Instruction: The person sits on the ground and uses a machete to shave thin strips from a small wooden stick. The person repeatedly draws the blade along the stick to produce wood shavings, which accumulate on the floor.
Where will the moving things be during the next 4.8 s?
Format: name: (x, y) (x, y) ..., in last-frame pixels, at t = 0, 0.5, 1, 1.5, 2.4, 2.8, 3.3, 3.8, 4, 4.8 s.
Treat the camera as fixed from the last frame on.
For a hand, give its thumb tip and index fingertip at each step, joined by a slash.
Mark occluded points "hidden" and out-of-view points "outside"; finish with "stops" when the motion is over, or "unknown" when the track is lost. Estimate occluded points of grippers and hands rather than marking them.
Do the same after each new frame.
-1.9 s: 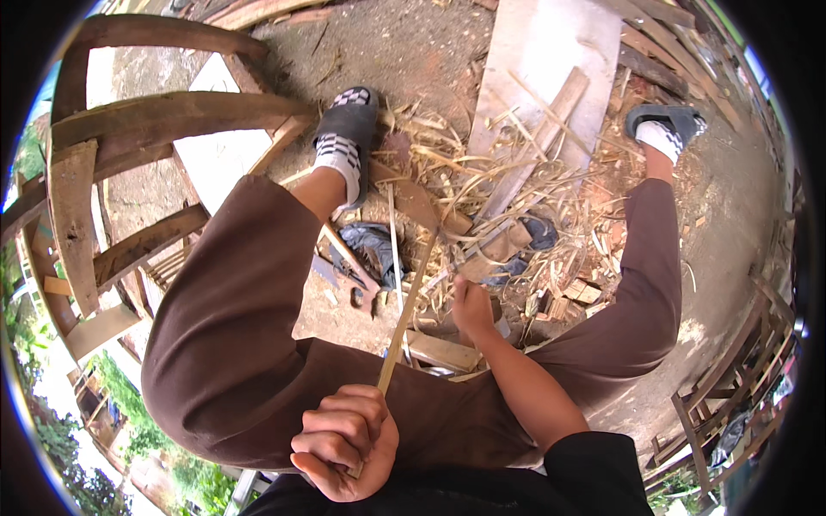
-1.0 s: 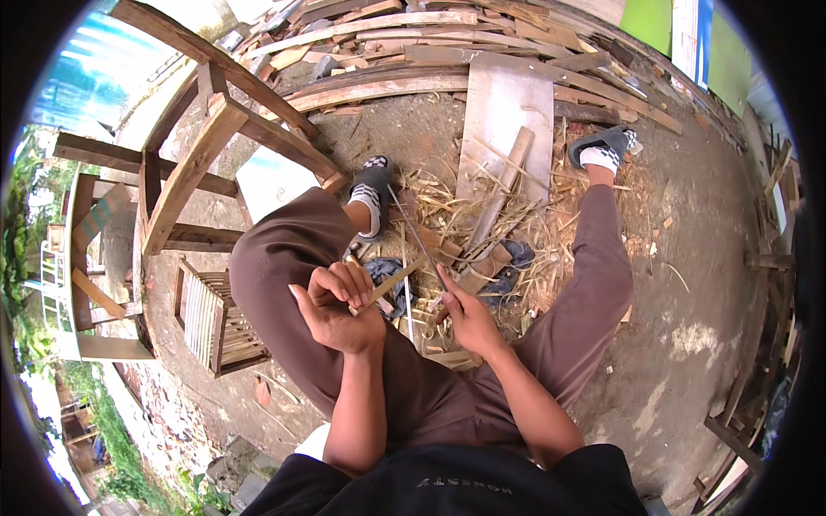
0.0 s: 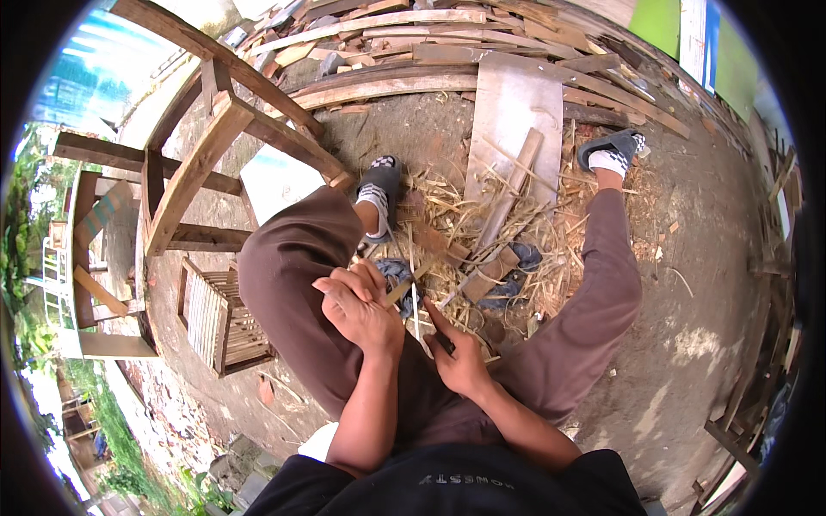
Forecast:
thin wooden stick: (405, 285) (407, 287) (405, 287) (401, 285) (403, 282) (405, 284) (407, 278) (408, 272) (417, 266) (401, 275)
machete with wooden handle: (413, 289) (418, 289) (406, 292) (415, 286) (418, 280) (413, 283) (411, 282) (419, 276) (457, 261) (422, 275)
right hand: (430, 340)/(429, 300) (432, 343)/(430, 306) (431, 346)/(430, 307) (434, 335)/(429, 300) (441, 333)/(434, 298) (435, 331)/(428, 296) (429, 324)/(421, 289) (432, 313)/(428, 282) (464, 287)/(466, 266) (435, 312)/(429, 289)

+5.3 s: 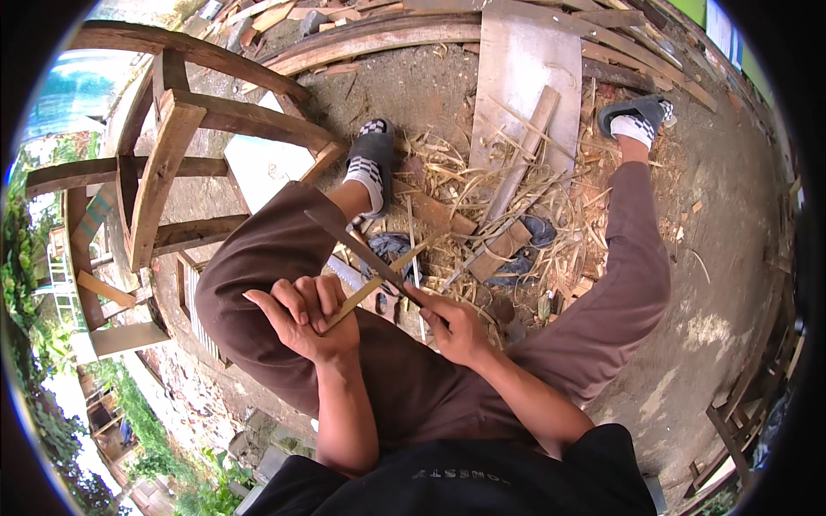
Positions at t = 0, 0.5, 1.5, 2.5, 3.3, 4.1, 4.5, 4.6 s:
thin wooden stick: (381, 279) (381, 270) (388, 259) (397, 258) outside (524, 207) (531, 176) (535, 174)
machete with wooden handle: (394, 277) (419, 252) (427, 250) (454, 241) (660, 237) (698, 313) (711, 356) (712, 367)
left hand: (243, 292)/(298, 324) (240, 289)/(295, 318) (243, 288)/(297, 322) (249, 285)/(309, 316) (55, 155)/(100, 143) (132, 81)/(164, 83) (205, 51)/(234, 38) (225, 37)/(242, 31)
right hand: (424, 308)/(413, 280) (438, 288)/(429, 260) (441, 278)/(437, 258) (461, 266)/(461, 254) (625, 246)/(609, 245) (687, 302)/(678, 283) (705, 333)/(699, 319) (708, 342)/(705, 327)

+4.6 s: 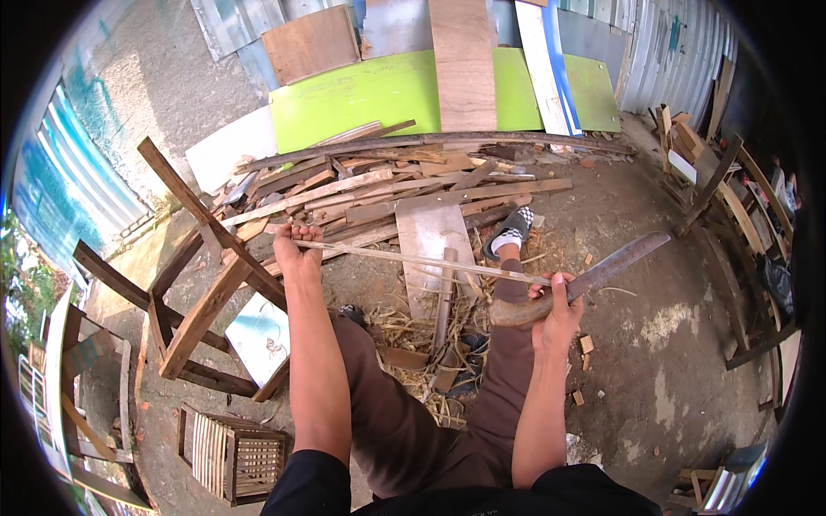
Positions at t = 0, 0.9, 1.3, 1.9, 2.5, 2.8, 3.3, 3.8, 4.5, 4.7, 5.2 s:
thin wooden stick: (422, 261) (464, 278) (408, 310) (379, 339) (372, 349) (374, 356) (380, 357) (378, 353) (374, 357) (372, 362) (373, 353)
machete with wooden handle: (582, 284) (566, 279) (557, 278) (519, 273) (454, 294) (391, 368) (385, 372) (378, 379) (380, 382) (387, 383) (376, 381)
left hand: (274, 226)/(287, 224) (471, 284)/(470, 268) (409, 304)/(403, 302) (374, 335)/(372, 330) (313, 318)/(344, 341) (308, 336)/(340, 357) (311, 348)/(342, 373) stops
right hand: (558, 275)/(557, 275) (538, 275)/(534, 270) (538, 268)/(531, 267) (499, 265)/(492, 267) (442, 305)/(433, 299) (412, 380)/(402, 388) (404, 395)/(392, 379) (409, 403)/(396, 388) stops

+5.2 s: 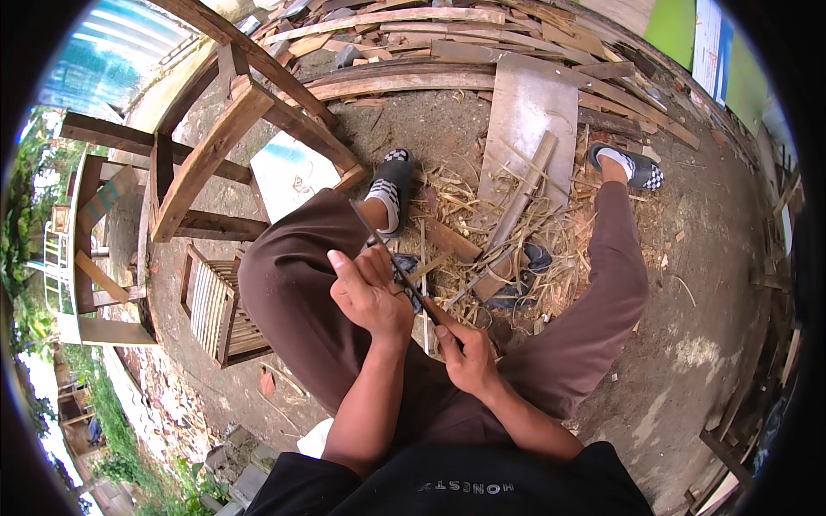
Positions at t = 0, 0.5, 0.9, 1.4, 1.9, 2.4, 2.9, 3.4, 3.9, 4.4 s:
thin wooden stick: (417, 275) (411, 275) (410, 272) (415, 269) (419, 266) (416, 262) (417, 253) (404, 244) (408, 238) (416, 235)
machete with wooden handle: (409, 286) (429, 278) (427, 275) (412, 279) (444, 266) (442, 266) (445, 265) (436, 269) (452, 270) (459, 267)
left hand: (329, 251)/(368, 293) (323, 254)/(361, 296) (313, 247)/(351, 284) (324, 247)/(361, 290) (318, 249)/(355, 290) (314, 250)/(355, 289) (302, 250)/(346, 292) (280, 245)/(321, 285) (273, 246)/(323, 280) (278, 245)/(330, 279)
right hand: (441, 324)/(435, 299) (444, 309)/(441, 288) (445, 305)/(439, 286) (440, 304)/(436, 284) (451, 290)/(448, 281) (452, 283)/(451, 271) (454, 280)/(452, 270) (448, 284)/(446, 272) (457, 283)/(459, 279) (460, 285)/(462, 279)

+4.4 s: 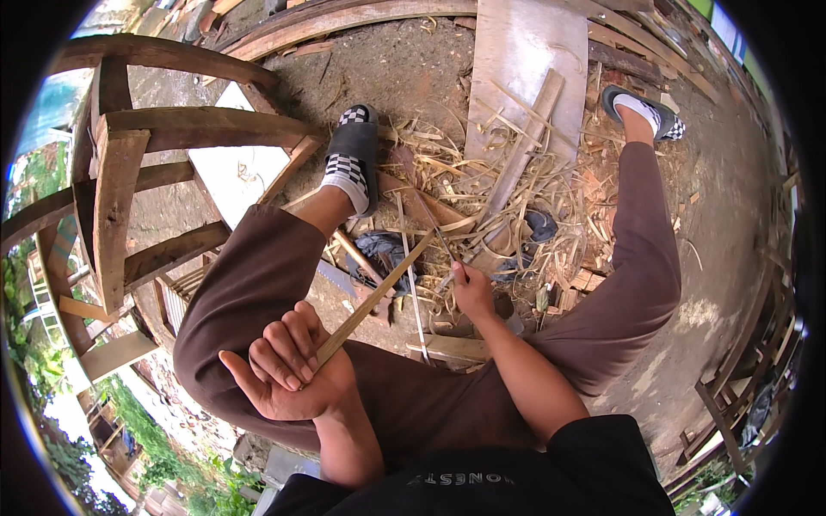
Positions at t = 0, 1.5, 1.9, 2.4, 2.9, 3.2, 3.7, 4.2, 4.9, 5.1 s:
thin wooden stick: (385, 286) (382, 333) (371, 349) (376, 352) (377, 345) (375, 349) (378, 346) (383, 342) (390, 391) outside
machete with wooden handle: (447, 245) (456, 265) (454, 273) (467, 270) (464, 266) (460, 273) (462, 273) (473, 268) (526, 229) (640, 236)
left hand: (216, 356)/(289, 390) (253, 327)/(319, 338) (240, 350)/(310, 364) (247, 357)/(318, 375) (245, 354)/(316, 376) (245, 360)/(315, 380) (247, 359)/(317, 379) (246, 356)/(316, 375) (177, 429)/(258, 453) unknown
right hand: (451, 268)/(451, 257) (479, 288)/(477, 283) (476, 289)/(482, 296) (483, 285)/(487, 289) (477, 285)/(477, 283) (476, 291)/(472, 280) (479, 290)/(476, 283) (485, 281)/(486, 284) (530, 249)/(522, 261) (612, 251)/(593, 260)

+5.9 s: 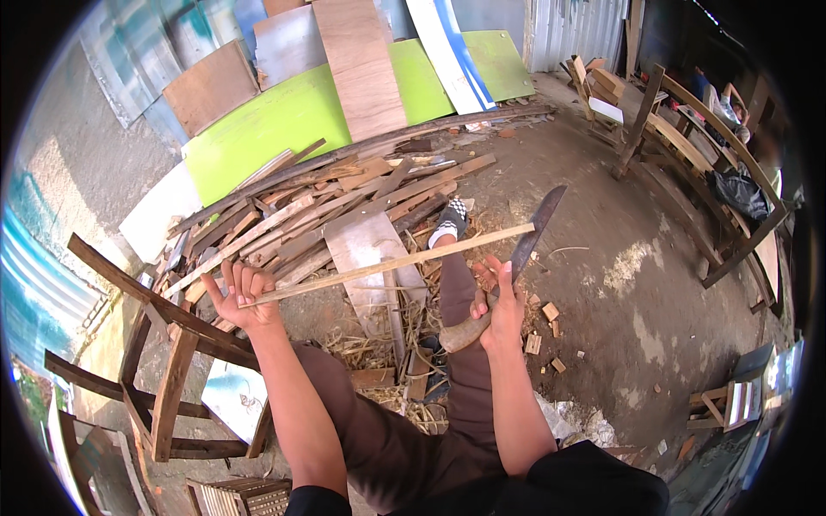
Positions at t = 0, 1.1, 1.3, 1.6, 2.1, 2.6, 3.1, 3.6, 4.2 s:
thin wooden stick: (394, 263) (485, 282) (484, 284) (493, 279) (473, 239) (330, 237) (329, 277) (304, 343) (345, 389)
machete with wooden handle: (515, 264) (548, 277) (541, 277) (543, 280) (538, 278) (459, 275) (464, 290) (439, 335) (422, 368)
left hand: (202, 272)/(229, 293) (391, 281)/(390, 273) (439, 314)/(441, 302) (431, 311)/(436, 303) (421, 283)/(428, 283) (343, 244)/(344, 236) (246, 255)/(251, 238) (271, 335)/(275, 330) (327, 388)/(327, 386)
right hand: (509, 264)/(490, 259) (530, 265)/(524, 256) (523, 266)/(515, 256) (533, 264)/(523, 259) (526, 263)/(519, 254) (440, 300)/(437, 294) (453, 310)/(449, 308) (433, 353)/(431, 343) (421, 378)/(415, 374)

